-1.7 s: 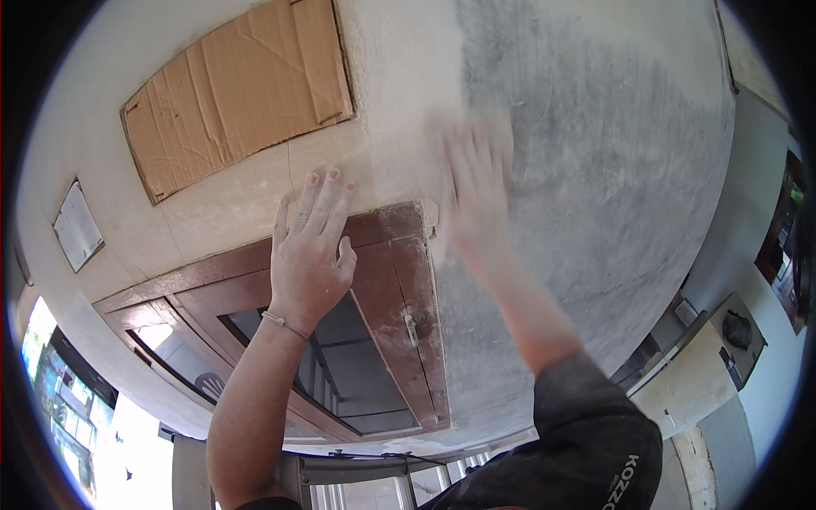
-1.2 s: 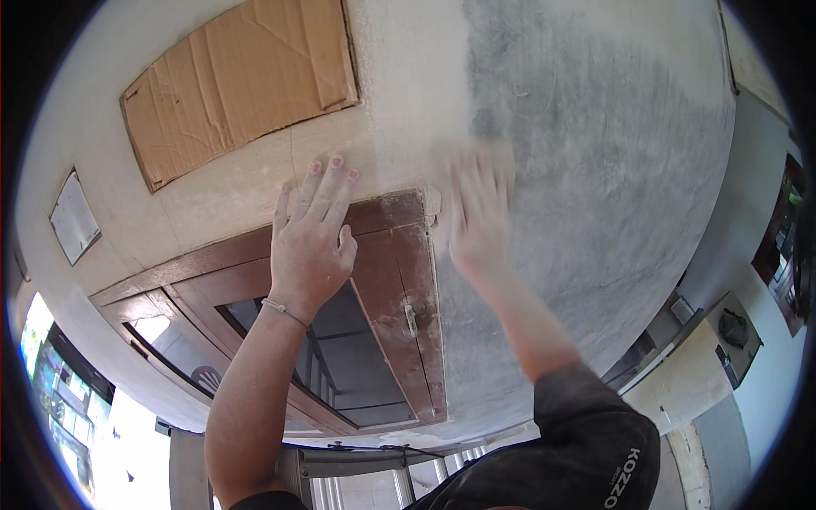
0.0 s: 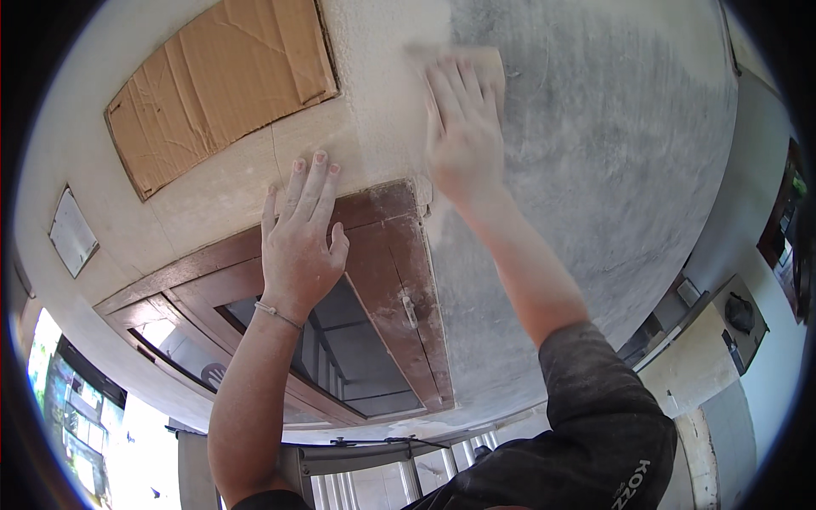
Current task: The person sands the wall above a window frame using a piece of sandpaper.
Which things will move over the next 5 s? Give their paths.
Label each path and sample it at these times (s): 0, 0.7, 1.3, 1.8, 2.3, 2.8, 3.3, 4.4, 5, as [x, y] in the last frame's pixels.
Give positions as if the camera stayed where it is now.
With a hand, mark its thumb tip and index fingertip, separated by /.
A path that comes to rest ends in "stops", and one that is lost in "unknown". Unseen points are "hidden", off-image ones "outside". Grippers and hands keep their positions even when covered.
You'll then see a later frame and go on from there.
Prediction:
folded sheet of sandpaper: [462, 80] [463, 120] [462, 72] [460, 133] [465, 196] [466, 85] [456, 84] outside outside
right hand: [434, 117]/[434, 81] [448, 154]/[441, 119] [438, 117]/[432, 81] [435, 150]/[440, 114] [440, 186]/[439, 151] [438, 116]/[436, 76] [443, 114]/[437, 78] [435, 36]/[432, 2] [529, 14]/outside

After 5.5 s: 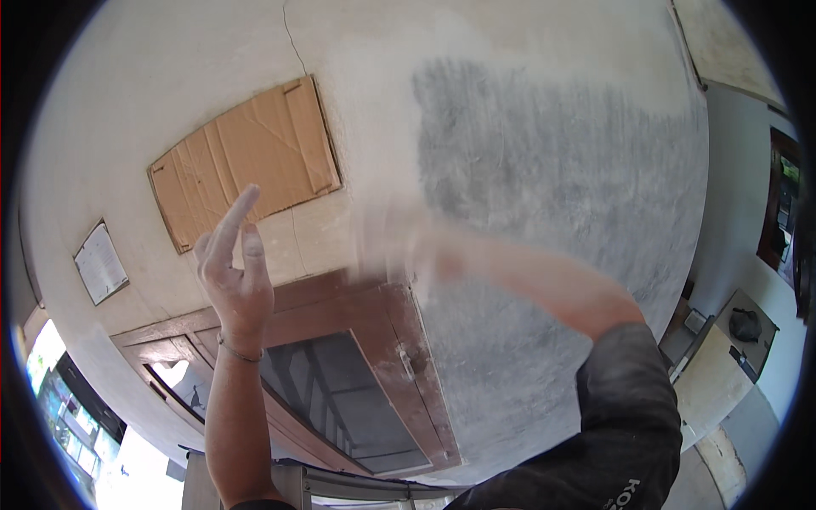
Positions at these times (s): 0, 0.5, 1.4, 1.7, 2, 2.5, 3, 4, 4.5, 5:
folded sheet of sandpaper: [383, 240] [445, 238] [455, 83] [449, 91] [452, 91] [451, 140] [443, 113] [446, 146] [440, 96] [442, 145]
left hand: [254, 224]/[258, 188] [283, 233]/[286, 203] [340, 277]/[345, 233] [347, 277]/[350, 233] [351, 278]/[355, 236] [340, 283]/[347, 239] unknown
right hand: [410, 225]/[384, 206] [452, 276]/[429, 259] [435, 122]/[432, 93] [431, 124]/[428, 96] [433, 119]/[430, 91] [431, 150]/[427, 122] [429, 138]/[420, 104] [428, 155]/[423, 121] [425, 130]/[418, 96] [425, 153]/[419, 127]

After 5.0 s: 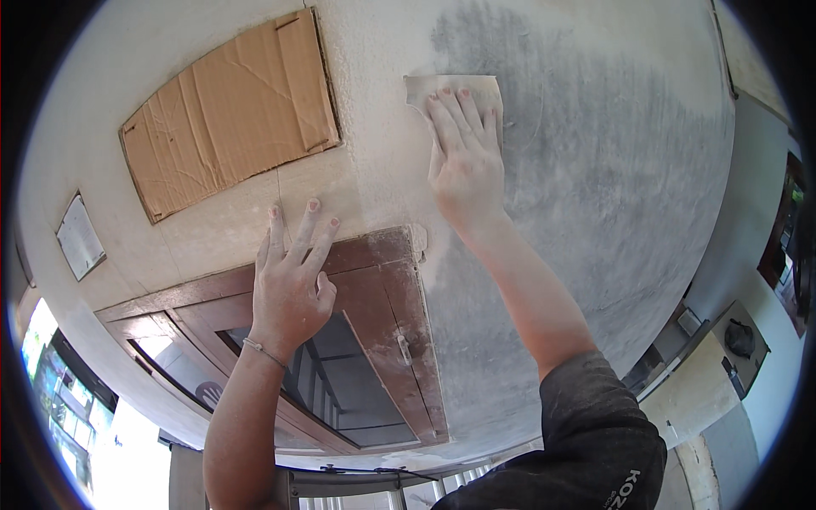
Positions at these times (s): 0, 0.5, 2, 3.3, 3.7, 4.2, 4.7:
folded sheet of sandpaper: [456, 108] [455, 52] [457, 44] [471, 171] [520, 184] hidden hidden
left hand: [314, 279]/[334, 222] [319, 251]/[335, 196] [366, 229]/[378, 186] [313, 276]/[331, 247] [345, 376]/[345, 358] [360, 403]/[346, 397] [354, 414]/[332, 416]
right hand: [434, 117]/[430, 85] [433, 83]/[432, 51] [439, 94]/[427, 65] [486, 213]/[458, 180] [517, 216]/[507, 185] unknown

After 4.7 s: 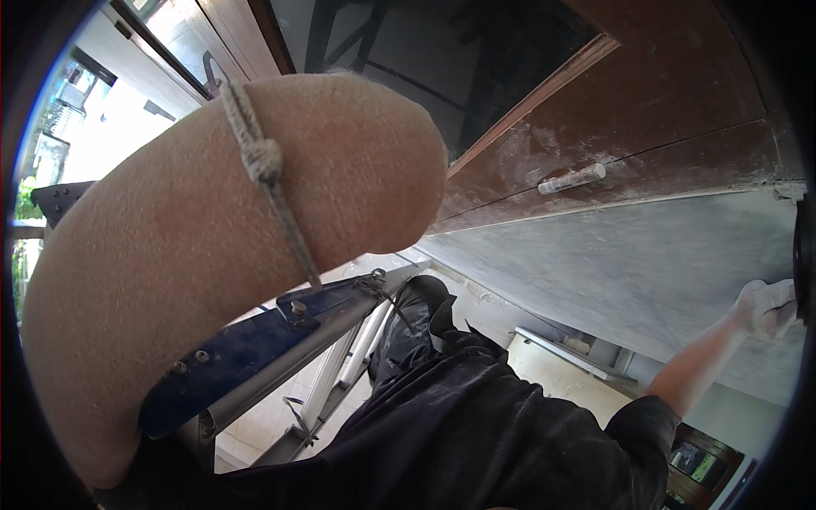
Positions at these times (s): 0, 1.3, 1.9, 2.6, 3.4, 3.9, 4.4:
folded sheet of sandpaper: hidden [733, 306] [763, 342] hidden hidden hidden hidden
left hand: [403, 225]/[354, 196] [430, 240]/[450, 189] [685, 402]/[774, 373] unknown

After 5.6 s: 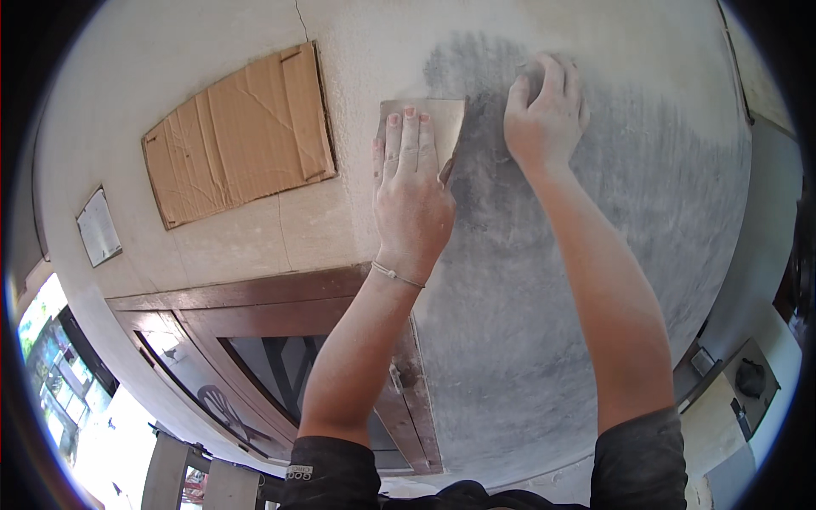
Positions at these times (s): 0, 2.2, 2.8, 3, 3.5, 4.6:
folded sheet of sandpaper: [422, 138] [427, 158] [407, 62] [433, 137] [425, 134] [402, 45]
left hand: [429, 160]/[419, 113] [434, 177]/[427, 127] [418, 104]/[416, 55] [440, 157]/[429, 108] [431, 148]/[419, 107] [401, 83]/[403, 35]
right hand: [522, 82]/[539, 58] [524, 102]/[536, 75] [521, 104]/[536, 78] [527, 100]/[543, 74] [526, 103]/[541, 77] [521, 102]/[537, 79]

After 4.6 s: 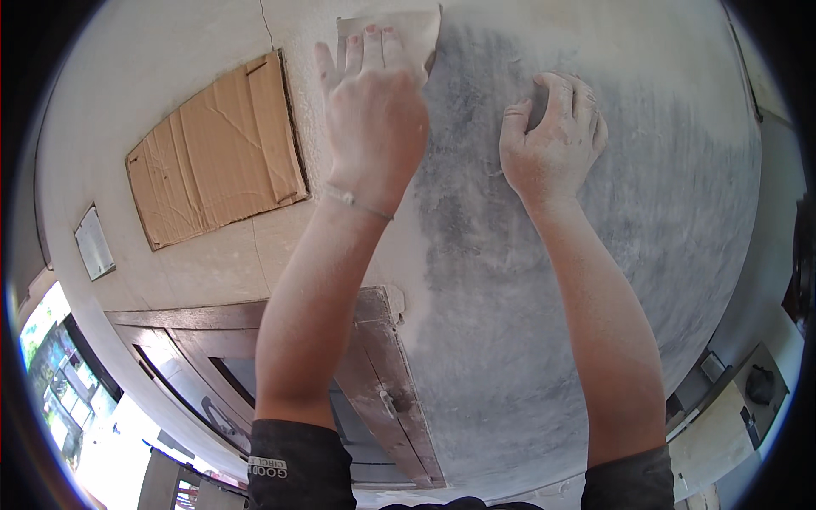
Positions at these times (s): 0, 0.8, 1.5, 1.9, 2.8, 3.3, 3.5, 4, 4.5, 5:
folded sheet of sandpaper: [389, 46] [439, 289] [484, 331] [489, 253] [455, 141] [452, 225] [448, 156] [455, 125] [446, 193] [450, 217]
left hand: [390, 88]/[389, 35] [443, 318]/[433, 265] [482, 347]/[485, 320] [480, 265]/[465, 235] [339, 142]/[367, 113] [332, 146]/[366, 114] [328, 149]/[361, 118] [337, 144]/[365, 119] [336, 148]/[361, 124] [333, 151]/[362, 122]
right hand: [526, 105]/[543, 79] [533, 106]/[548, 80] [531, 196]/[536, 155] [485, 289]/[462, 247] [435, 179]/[419, 129] [431, 231]/[421, 181] [427, 186]/[412, 136] [436, 154]/[416, 107] [426, 196]/[413, 151] [429, 218]/[417, 178]

